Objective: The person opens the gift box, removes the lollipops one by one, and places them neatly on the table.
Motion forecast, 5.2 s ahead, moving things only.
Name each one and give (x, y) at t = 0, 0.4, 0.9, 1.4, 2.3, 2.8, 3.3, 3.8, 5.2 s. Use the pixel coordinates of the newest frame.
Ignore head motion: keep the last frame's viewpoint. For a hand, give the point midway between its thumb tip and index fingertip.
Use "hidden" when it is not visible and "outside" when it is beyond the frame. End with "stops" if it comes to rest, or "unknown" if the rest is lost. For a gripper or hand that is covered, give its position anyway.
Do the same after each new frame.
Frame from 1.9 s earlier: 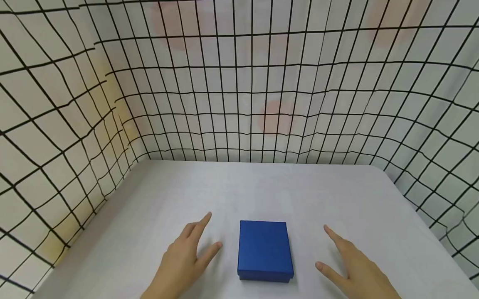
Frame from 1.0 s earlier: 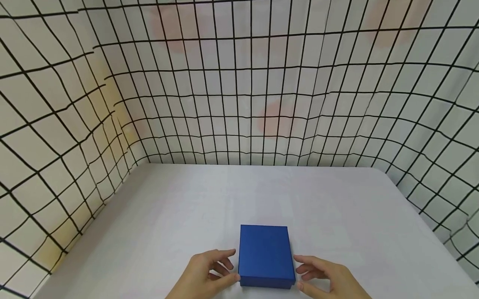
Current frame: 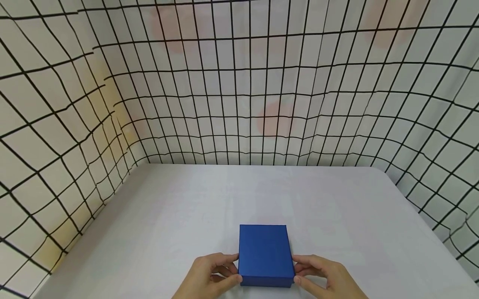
blue gift box lid: (266, 252) (266, 252) (266, 252) (266, 249) (249, 229) (228, 222) (210, 227) (195, 241) (190, 248)
left hand: (245, 266) (245, 266) (245, 265) (245, 262) (224, 239) (206, 232) (189, 229) (177, 242) (174, 249)

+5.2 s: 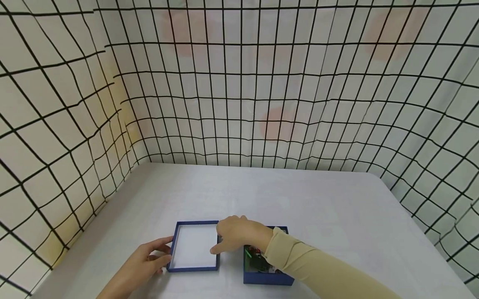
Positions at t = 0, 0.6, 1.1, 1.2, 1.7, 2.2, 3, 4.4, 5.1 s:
left hand: (178, 247) (178, 246) (179, 236) (183, 237) (211, 239) (241, 250) (249, 254) stops
right hand: (220, 246) (221, 245) (228, 228) (232, 227) (262, 232) (278, 246) (274, 263) stops

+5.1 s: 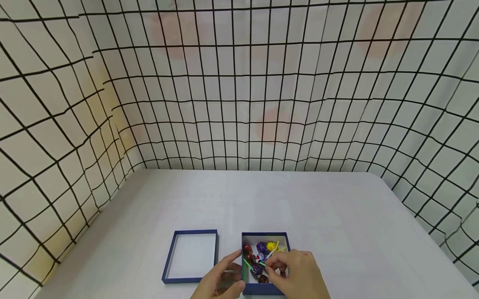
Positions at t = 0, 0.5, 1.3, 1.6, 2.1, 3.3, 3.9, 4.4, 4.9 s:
red lollipop with green stick: (254, 260) (253, 260) (288, 230) (304, 227) (309, 232) (310, 239) stops
right hand: (270, 267) (271, 264) (313, 232) (329, 228) (331, 232) (329, 235) (330, 236) (328, 234) (311, 233)

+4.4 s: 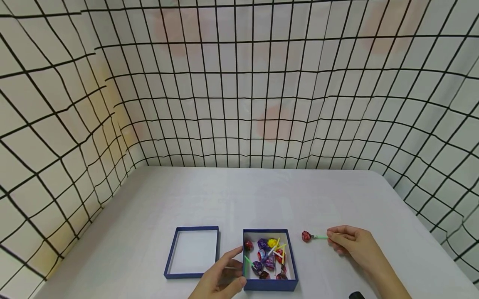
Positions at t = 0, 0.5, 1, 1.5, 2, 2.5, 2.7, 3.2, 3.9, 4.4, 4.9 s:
red lollipop with green stick: (261, 273) (261, 273) (261, 273) (261, 273) (261, 273) (261, 273) (261, 273) (261, 272) (261, 271) (257, 265) (263, 253)
right hand: (329, 232) (312, 231) (276, 243) (258, 253) (253, 259) (250, 262) (250, 261) (249, 260) (264, 253) (272, 253) (284, 247)

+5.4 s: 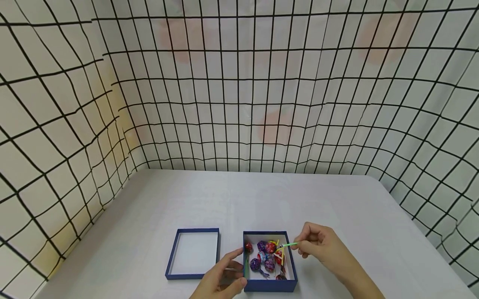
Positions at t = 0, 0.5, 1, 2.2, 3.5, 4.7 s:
red lollipop with green stick: (277, 247) (291, 248) (306, 249) (314, 248) stops
right hand: (300, 242) (315, 245) (331, 246) stops

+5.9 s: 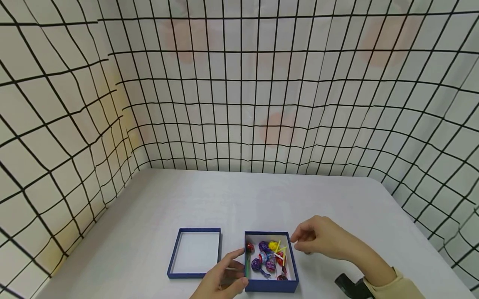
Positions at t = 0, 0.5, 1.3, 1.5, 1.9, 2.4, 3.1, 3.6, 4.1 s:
red lollipop with yellow stick: (283, 275) (283, 275) (283, 275) (283, 275) (283, 274) (281, 272) (283, 260) (286, 253) (290, 246)
right hand: (297, 246) (288, 248) (286, 250) (286, 250) (288, 251) (288, 250) (293, 240) (300, 236) (309, 232)

